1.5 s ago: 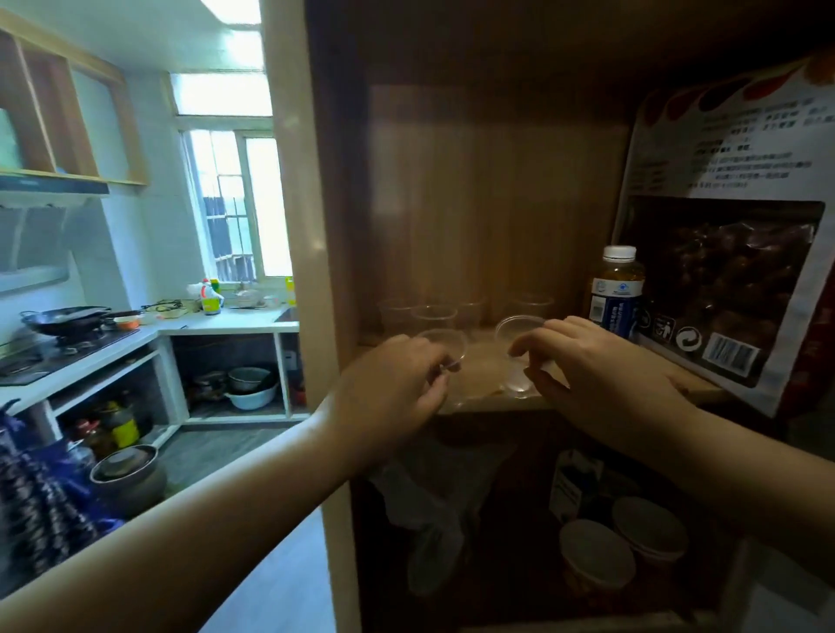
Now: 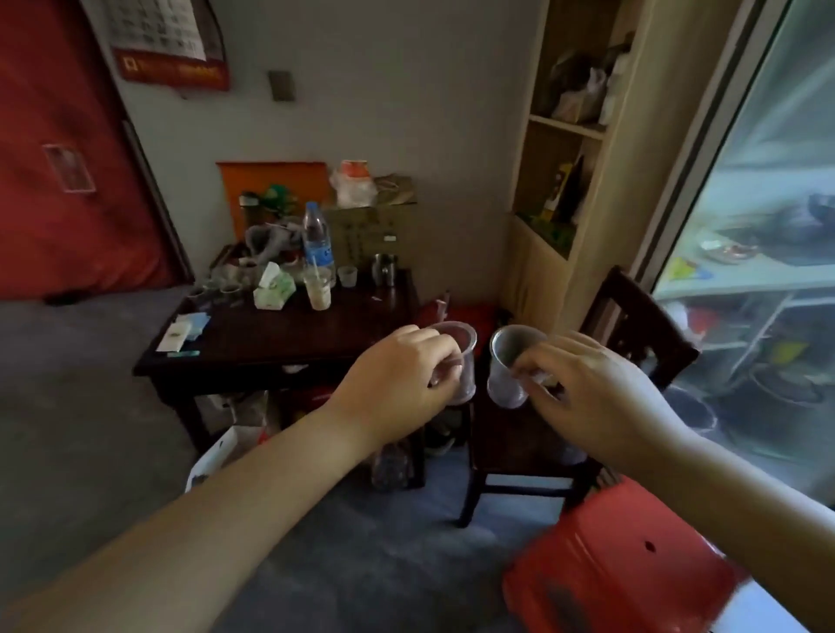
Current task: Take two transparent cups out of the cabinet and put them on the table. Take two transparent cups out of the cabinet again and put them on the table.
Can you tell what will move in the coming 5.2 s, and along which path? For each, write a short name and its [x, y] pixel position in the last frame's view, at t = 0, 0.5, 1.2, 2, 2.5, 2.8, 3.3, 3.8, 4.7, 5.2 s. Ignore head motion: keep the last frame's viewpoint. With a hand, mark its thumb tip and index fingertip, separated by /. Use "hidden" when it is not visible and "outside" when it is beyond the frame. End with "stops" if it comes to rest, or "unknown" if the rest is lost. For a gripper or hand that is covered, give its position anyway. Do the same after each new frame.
transparent plastic cup: [455, 362] [398, 288] [350, 261] [363, 280] [363, 288] [363, 292] [366, 287] [357, 227] hidden hidden
transparent plastic cup: [513, 365] [437, 288] [374, 258] [386, 274] [384, 285] [383, 285] [383, 276] hidden hidden hidden
left hand: [456, 365]/[453, 373] [398, 289]/[396, 295] [352, 264]/[356, 262] [368, 281]/[371, 281] [367, 287]/[369, 288] [369, 292]/[369, 291] [371, 288]/[370, 284] [368, 219]/[372, 208] [571, 259]/[659, 213] unknown
right hand: [521, 385]/[513, 376] [445, 297]/[438, 292] [378, 263]/[370, 260] [390, 276]/[383, 277] [389, 289]/[381, 288] [387, 290]/[381, 289] [386, 280]/[383, 277] [381, 241]/[395, 228] [640, 302]/[759, 276] unknown

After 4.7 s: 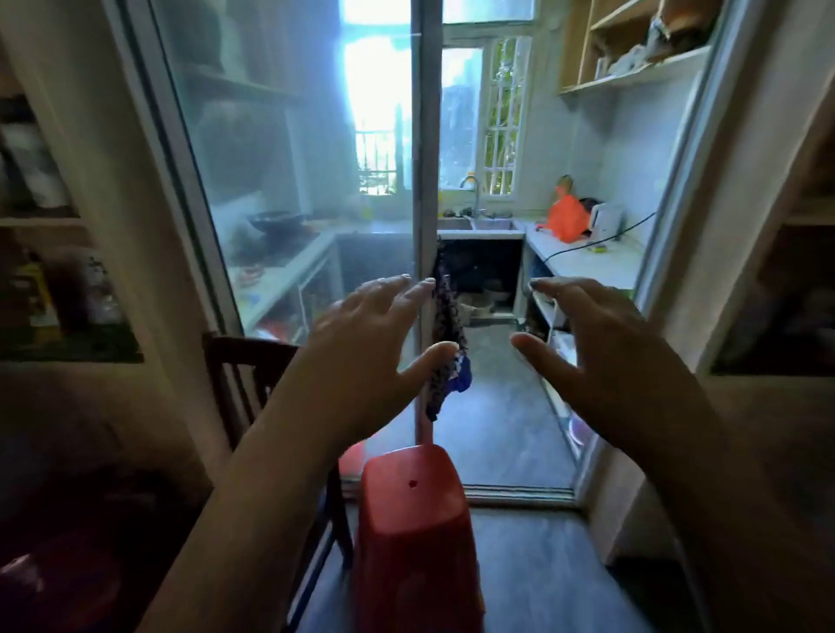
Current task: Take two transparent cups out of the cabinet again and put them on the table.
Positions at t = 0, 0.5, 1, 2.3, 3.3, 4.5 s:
transparent plastic cup: hidden outside outside hidden outside [751, 276]
transparent plastic cup: hidden outside outside outside outside [766, 262]
left hand: [458, 344]/[434, 273] outside outside outside outside [778, 272]/[766, 284]
right hand: [512, 337]/[529, 282] outside outside outside outside [773, 260]/[774, 260]

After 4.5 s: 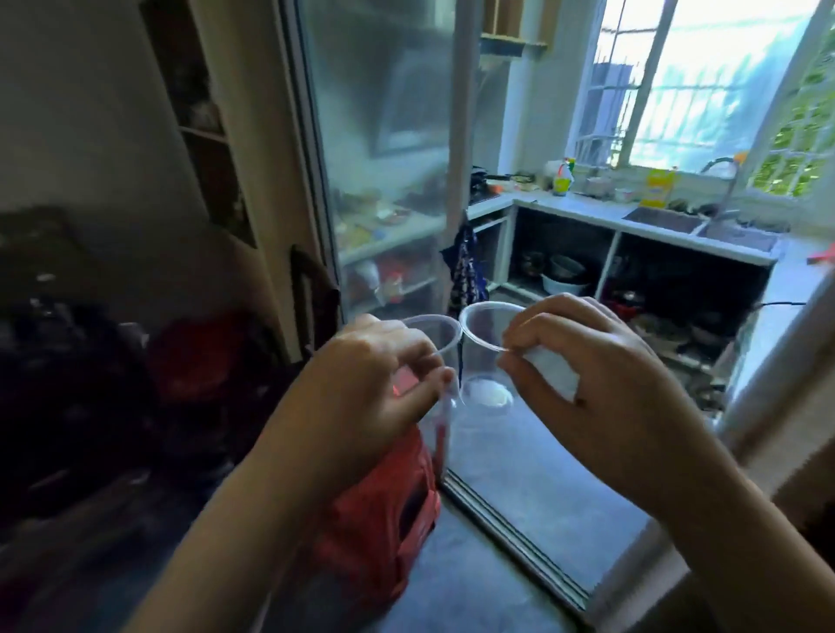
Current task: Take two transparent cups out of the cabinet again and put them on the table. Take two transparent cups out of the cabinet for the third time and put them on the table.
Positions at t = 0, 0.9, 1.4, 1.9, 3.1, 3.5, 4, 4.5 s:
transparent plastic cup: [428, 362] [11, 347] outside outside [1, 343] [16, 352] [17, 350] outside
transparent plastic cup: [492, 355] [69, 326] outside outside [43, 338] [49, 342] [50, 341] [19, 322]
left hand: [458, 375]/[440, 387] [22, 344]/[24, 356] outside outside [11, 348]/[20, 351] [25, 358]/[32, 361] [31, 356]/[33, 354] outside
right hand: [503, 358]/[508, 359] [86, 328]/[75, 325] outside outside [46, 337]/[36, 339] [52, 343]/[45, 345] [53, 343]/[45, 344] [27, 323]/[26, 317]

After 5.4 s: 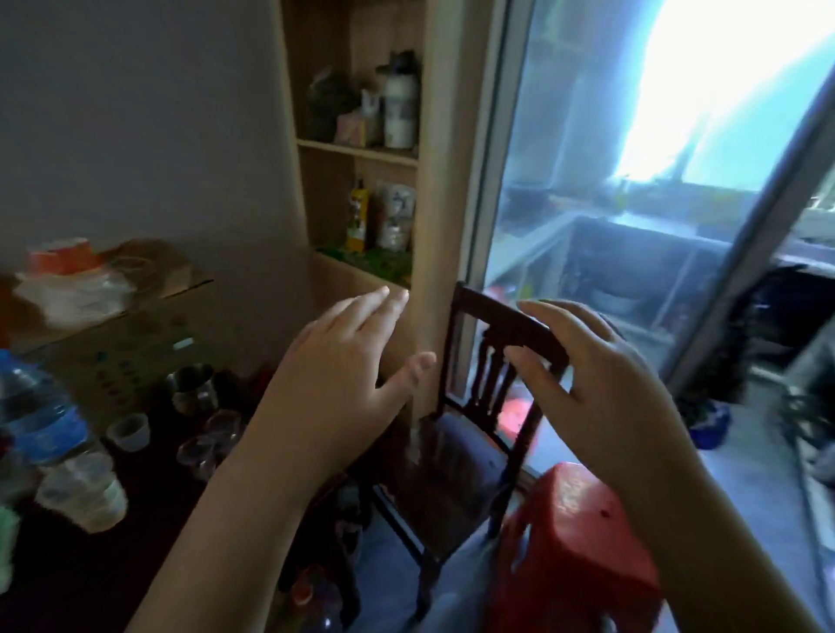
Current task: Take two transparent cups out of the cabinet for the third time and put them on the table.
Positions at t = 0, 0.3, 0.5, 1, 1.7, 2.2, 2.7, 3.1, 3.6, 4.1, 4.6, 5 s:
left hand: [438, 354]/[414, 279] outside outside unknown
right hand: [508, 349]/[516, 303] outside unknown

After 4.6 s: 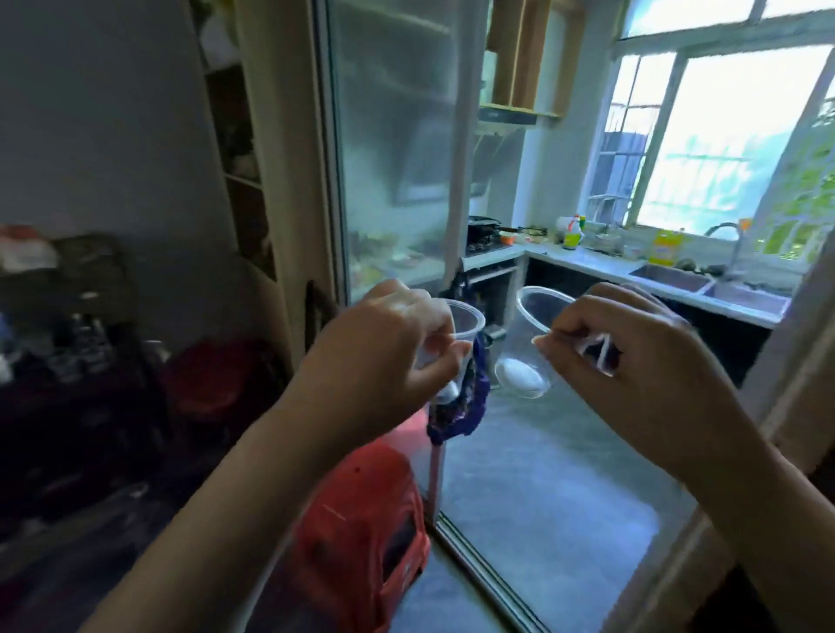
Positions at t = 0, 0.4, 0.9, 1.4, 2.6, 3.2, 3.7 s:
transparent plastic cup: [451, 347] [36, 388] outside [12, 313] [40, 354] [54, 368] [56, 371]
transparent plastic cup: [535, 342] [109, 370] [25, 346] [57, 298] [77, 348] [88, 361] [89, 363]
left hand: [469, 345]/[442, 352] [23, 379]/[1, 397] outside [15, 302]/[7, 309] [38, 358]/[48, 357] [52, 375]/[62, 370] [57, 378]/[64, 372]
right hand: [539, 338]/[557, 348] [99, 371]/[124, 372] [20, 348]/[30, 349] [54, 299]/[64, 305] [77, 350]/[72, 351] [89, 362]/[84, 363] [94, 368]/[86, 363]

